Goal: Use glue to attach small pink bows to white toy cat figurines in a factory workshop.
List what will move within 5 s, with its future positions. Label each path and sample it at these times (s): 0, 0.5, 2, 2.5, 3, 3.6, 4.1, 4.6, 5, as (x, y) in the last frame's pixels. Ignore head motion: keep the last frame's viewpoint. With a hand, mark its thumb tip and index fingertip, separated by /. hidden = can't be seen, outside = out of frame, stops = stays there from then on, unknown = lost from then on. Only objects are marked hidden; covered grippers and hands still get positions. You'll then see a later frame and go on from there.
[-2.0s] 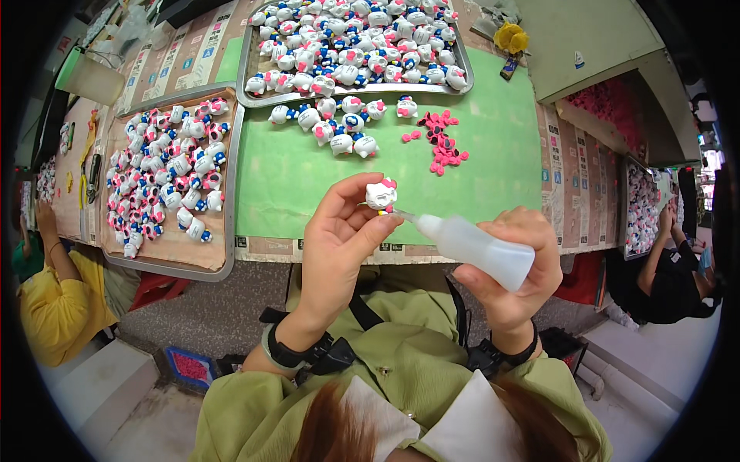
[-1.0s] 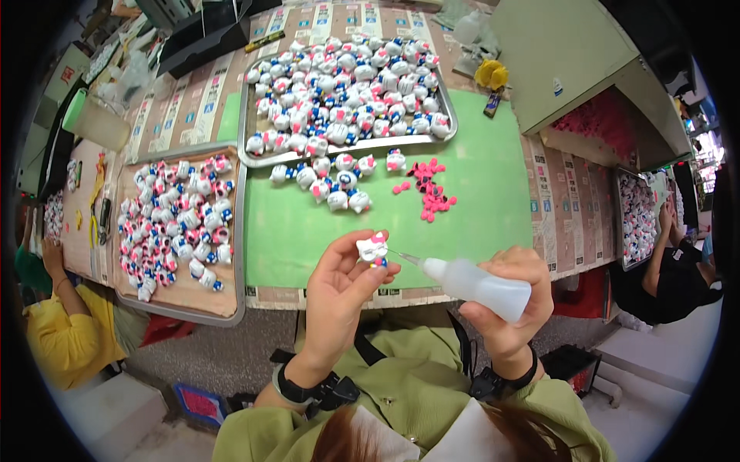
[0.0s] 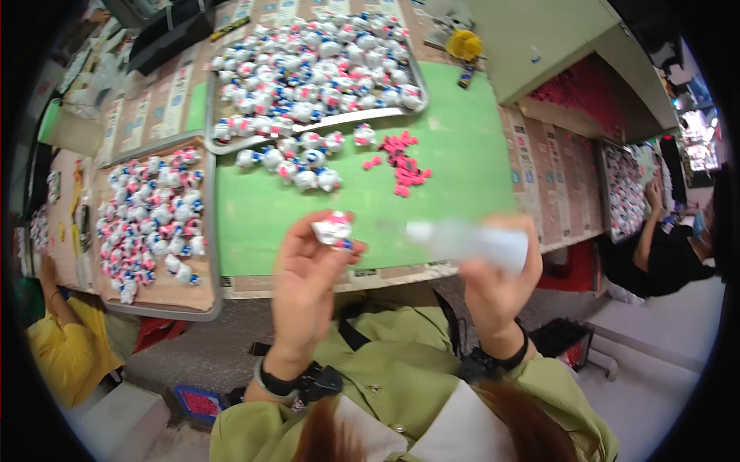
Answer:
translucent glue bottle: (468, 244) (471, 120) stops
white cat figurine: (334, 232) (322, 225) (378, 231) (377, 235) (378, 240) (379, 246) (387, 248) (378, 258) (379, 257)
small pink and black accessory: hidden hidden (398, 209) (378, 235) (378, 251) (378, 258) (386, 258) hidden hidden
left hand: (338, 250)/(326, 208) (328, 243)/(318, 209) (381, 250)/(380, 216) (379, 251)/(379, 220) (377, 260)/(375, 224) (377, 265)/(374, 231) (386, 268)/(387, 235) (379, 273)/(376, 244) (381, 272)/(378, 242)
right hand: (455, 266)/(488, 231) (470, 125)/(493, 112) (417, 222)/(411, 207) (411, 252)/(394, 232) (395, 248)/(389, 226) (398, 255)/(390, 231) (404, 262)/(398, 243) (399, 268)/(392, 248) (397, 266)/(392, 248)

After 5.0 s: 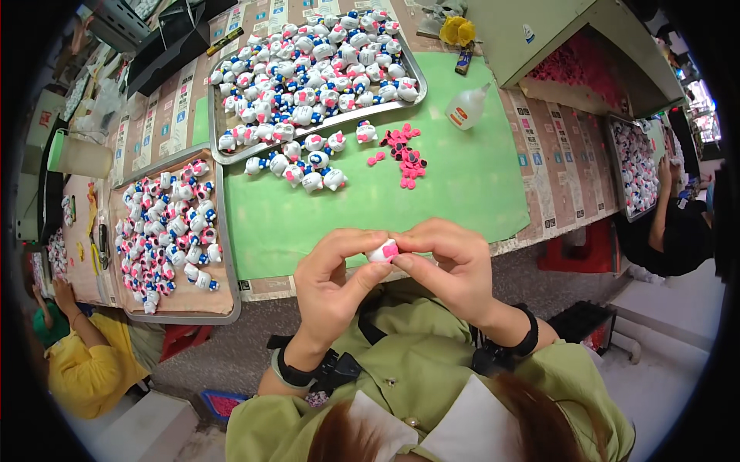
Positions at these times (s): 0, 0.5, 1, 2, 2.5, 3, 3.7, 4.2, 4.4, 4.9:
translucent glue bottle: (467, 109) (467, 109) (467, 109) (467, 109) (467, 109) (466, 112) (491, 145) (475, 169) (439, 204) (436, 241)
white cat figurine: (383, 252) (382, 250) (384, 232) hidden hidden hidden hidden hidden hidden hidden
white cat figurine: (254, 165) (254, 165) (254, 165) (235, 165) (222, 164) (367, 143) (639, 166) (358, 238) (344, 219) (355, 220)
left hand: (386, 267)/(380, 237) (382, 267)/(377, 234) (359, 231)/(383, 212) (270, 185)/(258, 159) (246, 178)/(209, 132) (527, 265)/(573, 221) (632, 210)/(653, 112) (368, 259)/(367, 216) (356, 233)/(347, 194) (366, 238)/(355, 205)
right hand: (402, 260)/(395, 242) (401, 262)/(393, 238) (390, 252)/(397, 219) (457, 198)/(468, 159) (458, 138)/(495, 101) (453, 126)/(473, 99) (481, 164)/(484, 144) (473, 175)/(470, 150) (447, 207)/(428, 177) (436, 265)/(468, 211)

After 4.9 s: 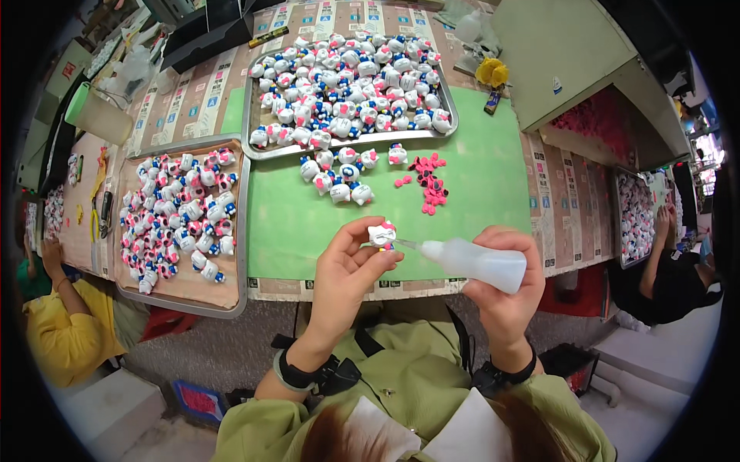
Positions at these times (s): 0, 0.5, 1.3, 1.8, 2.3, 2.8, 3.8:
translucent glue bottle: (475, 262) (468, 276) (463, 280) (475, 275) (477, 275) (504, 166) (497, 163)
white cat figurine: (383, 236) (384, 240) (385, 241) (384, 240) (383, 241) (366, 235) (395, 246)
left hand: (389, 254)/(381, 222) (392, 258)/(384, 222) (393, 260)/(387, 225) (391, 256)/(386, 223) (390, 256)/(384, 225) (374, 250)/(368, 219) (400, 260)/(397, 232)
right hand: (460, 286)/(493, 241) (441, 300)/(485, 259) (436, 303)/(475, 262) (447, 299)/(489, 258) (448, 298)/(491, 263) (499, 169)/(516, 161) (423, 259)/(416, 248)

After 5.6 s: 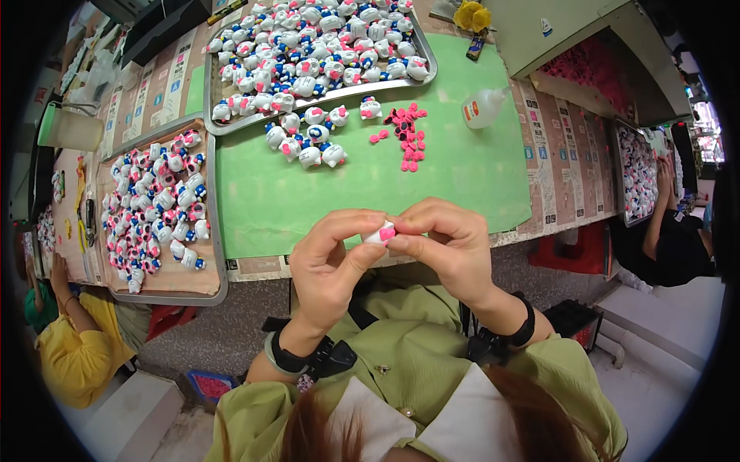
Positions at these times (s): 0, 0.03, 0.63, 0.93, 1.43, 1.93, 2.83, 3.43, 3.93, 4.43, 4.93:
white cat figurine: (380, 233) (380, 233) (369, 224) (374, 221) (382, 216) (380, 232) (384, 240) (384, 243) (381, 242) (382, 232) hidden
small pink and black accessory: hidden hidden (360, 216) (366, 213) (382, 229) (379, 244) (381, 253) (382, 255) (379, 239) (376, 223) hidden
left hand: (377, 246)/(376, 221) (377, 245)/(375, 220) (351, 217)/(373, 202) (360, 220)/(376, 200) (373, 237)/(374, 197) (380, 248)/(375, 216) (386, 255)/(379, 225) (385, 259)/(378, 228) (379, 257)/(372, 227) (358, 233)/(378, 214) (168, 196)/(149, 188)
right hand: (395, 241)/(393, 232) (395, 241)/(393, 232) (382, 242)/(379, 212) (387, 238)/(387, 210) (394, 235)/(395, 196) (400, 246)/(394, 215) (403, 252)/(396, 224) (402, 255)/(395, 228) (399, 256)/(392, 224) (382, 259)/(389, 208) (488, 146)/(531, 117)

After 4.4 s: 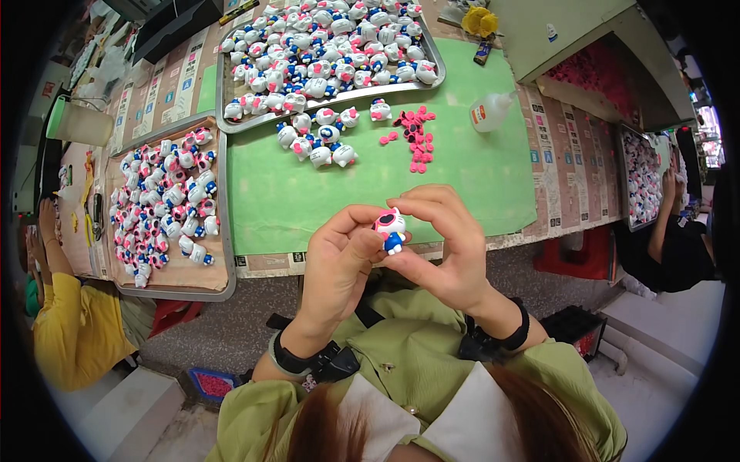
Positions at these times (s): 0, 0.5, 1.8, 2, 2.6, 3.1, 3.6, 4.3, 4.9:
translucent glue bottle: (490, 112) (490, 112) (471, 205) (472, 234) (462, 246) (458, 243) (478, 239) (474, 236) (508, 120)
white cat figurine: (320, 156) (320, 156) (361, 201) (368, 205) (373, 209) (375, 210) (370, 209) (369, 210) (351, 203)
left hand: (368, 230)/(387, 213) (178, 191)/(160, 183) (369, 218)/(360, 180) (378, 226)/(366, 185) (384, 229)/(372, 190) (383, 231)/(373, 191) (377, 228)/(368, 188) (373, 231)/(367, 190) (355, 218)/(349, 184)
right hand: (390, 256)/(398, 206) (494, 149)/(536, 121) (459, 230)/(482, 182) (444, 262)/(495, 206) (434, 268)/(482, 221) (428, 269)/(476, 221) (447, 267)/(497, 217) (443, 262)/(494, 217) (501, 127)/(520, 120)

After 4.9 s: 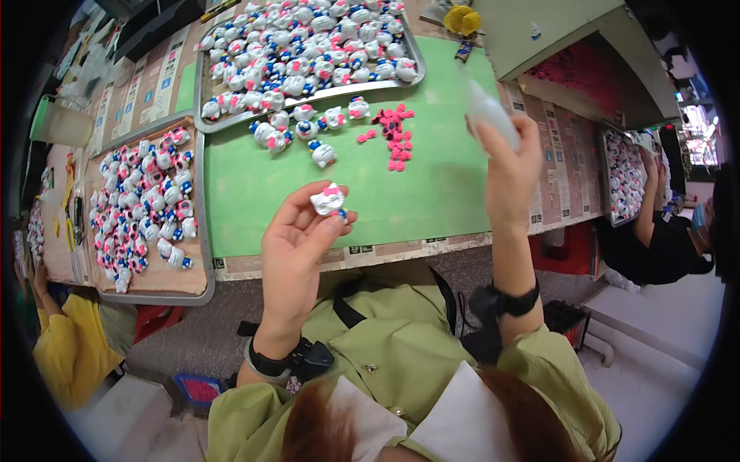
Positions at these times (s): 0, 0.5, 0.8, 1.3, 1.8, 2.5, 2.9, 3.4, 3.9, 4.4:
translucent glue bottle: (490, 118) (472, 115) stops
white cat figurine: (330, 202) (337, 200) (369, 208) (383, 218) (369, 213) (375, 231) (377, 240) (374, 233) (376, 218) (383, 225)
small pink and black accessory: hidden hidden (406, 164) (380, 188) (371, 214) (373, 242) (374, 252) (371, 244) (369, 215) (373, 220)
left hand: (334, 218)/(328, 183) (342, 215)/(335, 183) (372, 226)/(370, 189) (384, 236)/(385, 201) (376, 229)/(372, 194) (373, 246)/(370, 215) (374, 254)/(371, 227) (372, 250)/(367, 218) (351, 215)/(374, 197) (354, 214)/(382, 220)
right hand: (483, 126)/(502, 118) (419, 151)/(415, 142) (417, 167)/(414, 165) (399, 197)/(391, 181) (401, 224)/(385, 206) (391, 238)/(387, 220) (391, 245)/(390, 233) (393, 242)/(384, 222) (378, 243)/(385, 200) (378, 242)/(394, 209)

